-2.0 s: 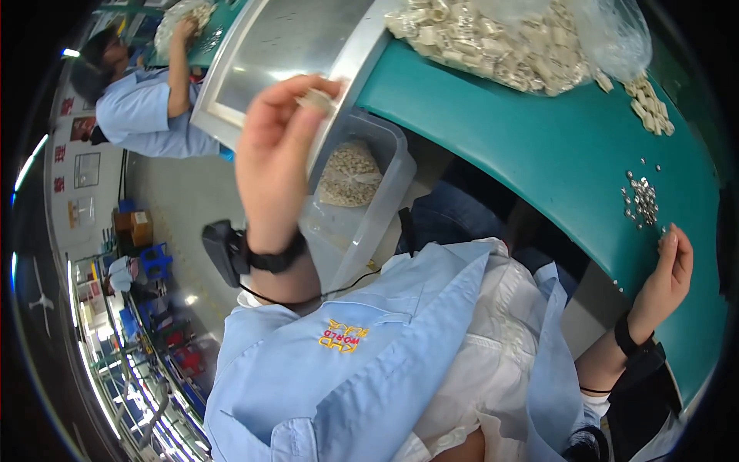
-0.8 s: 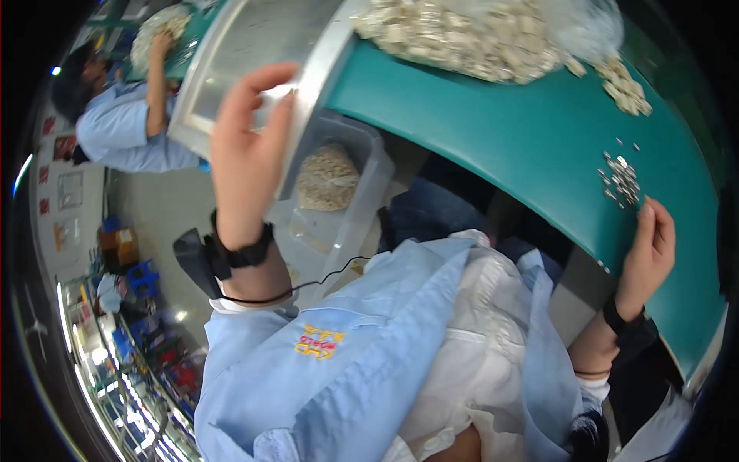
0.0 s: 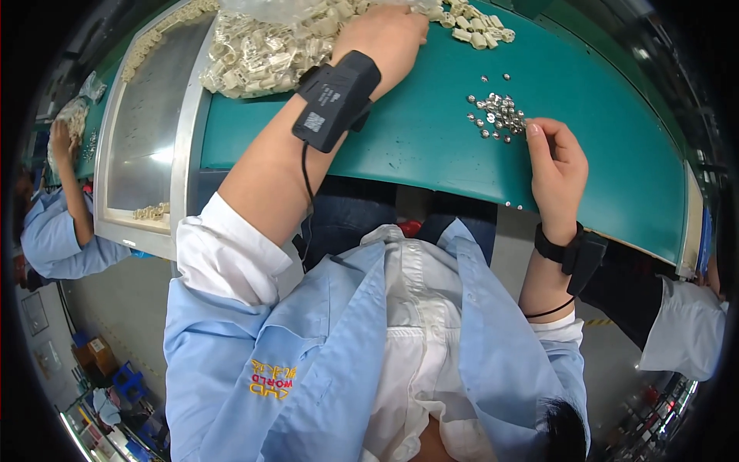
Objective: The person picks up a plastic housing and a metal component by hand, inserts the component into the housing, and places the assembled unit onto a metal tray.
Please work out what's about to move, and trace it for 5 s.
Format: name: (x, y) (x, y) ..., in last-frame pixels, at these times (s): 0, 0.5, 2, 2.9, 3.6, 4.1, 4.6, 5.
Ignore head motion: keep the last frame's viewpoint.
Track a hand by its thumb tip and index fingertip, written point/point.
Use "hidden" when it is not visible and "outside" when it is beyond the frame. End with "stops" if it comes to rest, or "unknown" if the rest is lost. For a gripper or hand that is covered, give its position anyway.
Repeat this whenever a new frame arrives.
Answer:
cream plastic housing: (412, 36) (412, 40) (472, 156) (471, 151) stops
left hand: (414, 36)/(412, 36) (415, 43)/(410, 40) (476, 167)/(486, 149) (476, 163)/(483, 144) (476, 163)/(483, 144) (475, 163)/(482, 145) (475, 163)/(482, 144) (472, 159)/(483, 135)
right hand: (531, 127)/(528, 125) (527, 127)/(526, 125) (534, 133)/(537, 125) (546, 125)/(544, 123) (538, 132)/(541, 126) (540, 133)/(543, 124) (542, 130)/(537, 116) (559, 134)/(550, 117)

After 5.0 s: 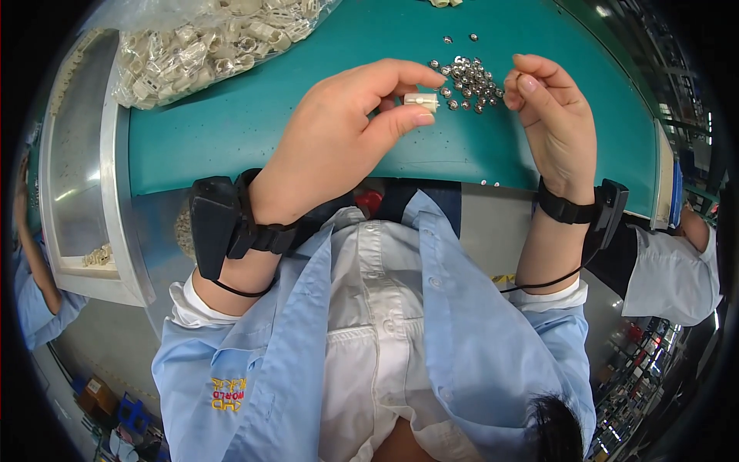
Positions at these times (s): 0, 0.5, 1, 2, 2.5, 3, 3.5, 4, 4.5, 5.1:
cream plastic housing: (420, 102) (417, 97) (417, 111) (405, 115) (388, 93) (287, 99) (69, 247) (91, 253) hidden hidden
small round metal component: (517, 74) (459, 85) (432, 108) hidden hidden hidden hidden hidden hidden hidden
left hand: (425, 117)/(434, 88) (418, 112)/(426, 87) (412, 114)/(418, 95) (410, 95)/(413, 105) (374, 84)/(405, 68) (274, 127)/(289, 66) (74, 242)/(66, 241) (90, 253)/(86, 249) (145, 173)/(136, 147) outside
right hand: (526, 79)/(513, 61) (474, 97)/(464, 76) (443, 111)/(439, 95) (421, 117)/(431, 110) (445, 89)/(450, 72) (507, 94)/(506, 85) (520, 98)/(514, 91) (518, 97)/(513, 89) (510, 93)/(506, 87) (496, 88)/(492, 86)

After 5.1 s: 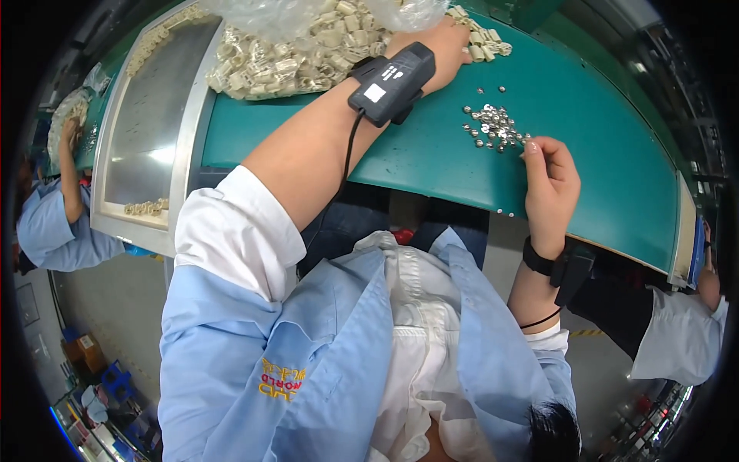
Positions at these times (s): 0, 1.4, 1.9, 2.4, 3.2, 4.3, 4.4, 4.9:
cream plastic housing: hidden (443, 141) (443, 137) (443, 133) (445, 128) (449, 123) (447, 122) (447, 115)
small round metal component: hidden (534, 140) (548, 153) (543, 138) (536, 127) (460, 122) (458, 122) hidden
left hand: (464, 48)/(461, 39) (441, 124)/(454, 126) unknown
right hand: (529, 145)/(527, 142) (539, 140)/(538, 135) (557, 155)/(547, 139) (547, 138)/(541, 128) (541, 130)/(538, 121) (465, 125)/(460, 120) (462, 124)/(460, 120) (456, 115)/(453, 116)

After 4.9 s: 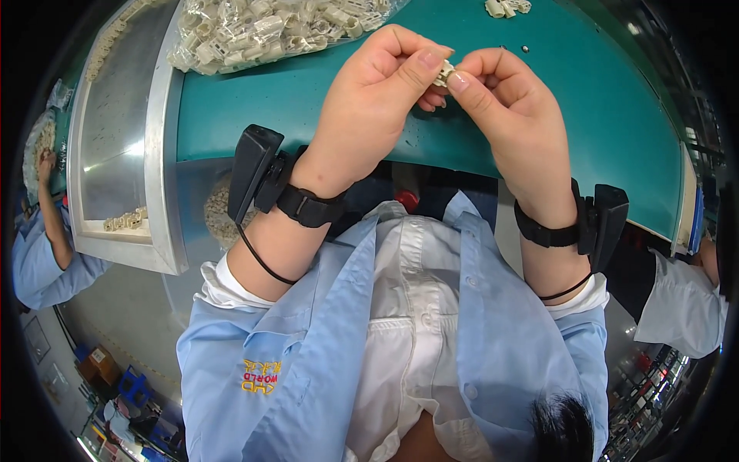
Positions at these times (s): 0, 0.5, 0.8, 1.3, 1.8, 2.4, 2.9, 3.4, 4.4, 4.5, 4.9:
cream plastic housing: (443, 74) (442, 79) (439, 82) (427, 77) (399, 97) (81, 216) (129, 202) stops
cream plastic housing: hidden hidden hidden hidden hidden hidden hidden hidden (467, 6) (471, 20) (466, 69)
left hand: (433, 53)/(442, 58) (429, 65)/(435, 65) (430, 71)/(434, 71) (407, 54)/(432, 61) (384, 88)/(405, 78) (79, 216)/(78, 198) (132, 181)/(115, 172) (129, 159)/(120, 143) (479, 14)/outside (498, 48)/(473, 22) (467, 65)/(477, 56)
right hand: (455, 75)/(451, 75) (450, 80)/(445, 86) (448, 81)/(447, 86) (454, 83)/(457, 90) (542, 112)/(538, 109) (540, 129)/(538, 132) (541, 130)/(540, 132) (539, 128)/(539, 128) (546, 95)/(545, 95) (549, 100)/(548, 99) (529, 80)/(532, 70)

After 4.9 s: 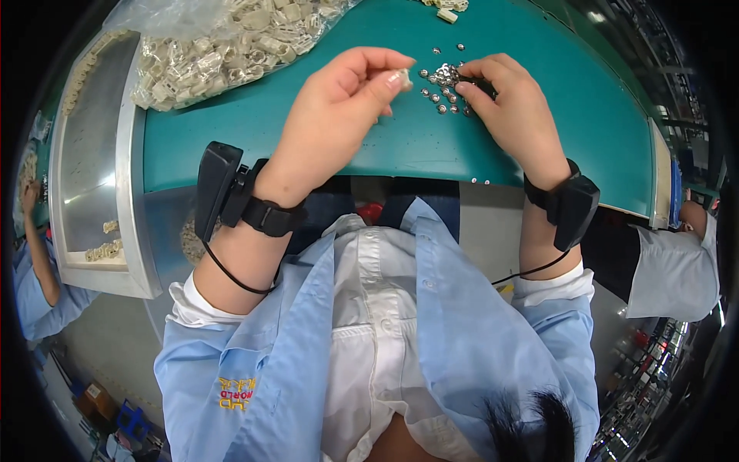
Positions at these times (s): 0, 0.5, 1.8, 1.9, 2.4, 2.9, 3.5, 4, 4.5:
cream plastic housing: (400, 80) (420, 86) (423, 94) (424, 96) (426, 97) (422, 101) (409, 95) (408, 82) (414, 82)
small round metal component: hidden (484, 75) (490, 87) (488, 87) (476, 94) (436, 92) (420, 91) hidden hidden
left hand: (398, 76)/(411, 65) (420, 86)/(431, 70) (417, 93)/(426, 74) (418, 93)/(424, 76) (414, 93)/(422, 80) (411, 90)/(423, 88) (402, 70)/(412, 90) (394, 61)/(407, 70) (402, 80)/(408, 69)
right hand: (471, 81)/(473, 71) (489, 80)/(489, 76) (507, 91)/(472, 71) (503, 93)/(467, 70) (492, 97)/(474, 82) (446, 100)/(437, 82) (421, 103)/(430, 87) (425, 80)/(431, 83) (426, 75)/(425, 70)

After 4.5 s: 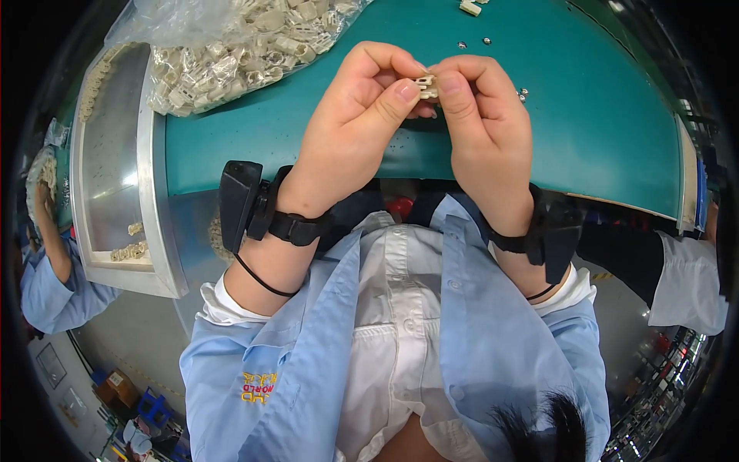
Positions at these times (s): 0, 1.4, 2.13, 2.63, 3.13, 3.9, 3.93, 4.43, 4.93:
cream plastic housing: (426, 88) (435, 91) (425, 85) (436, 95) (433, 103) (420, 113) (418, 114) stops
left hand: (413, 86)/(420, 74) (425, 92)/(447, 74) (403, 72)/(422, 60) (425, 84)/(438, 77) (417, 90)/(433, 80) (407, 85)/(425, 99) (405, 85)/(423, 100) (401, 76)/(418, 100) (402, 76)/(419, 104)
right hand: (438, 81)/(437, 74) (452, 89)/(426, 89) (465, 97)/(455, 74) (457, 98)/(445, 81) (448, 99)/(441, 93) (431, 113)/(436, 107) (429, 114)/(434, 109) (431, 111)/(443, 107) (429, 112)/(441, 108)

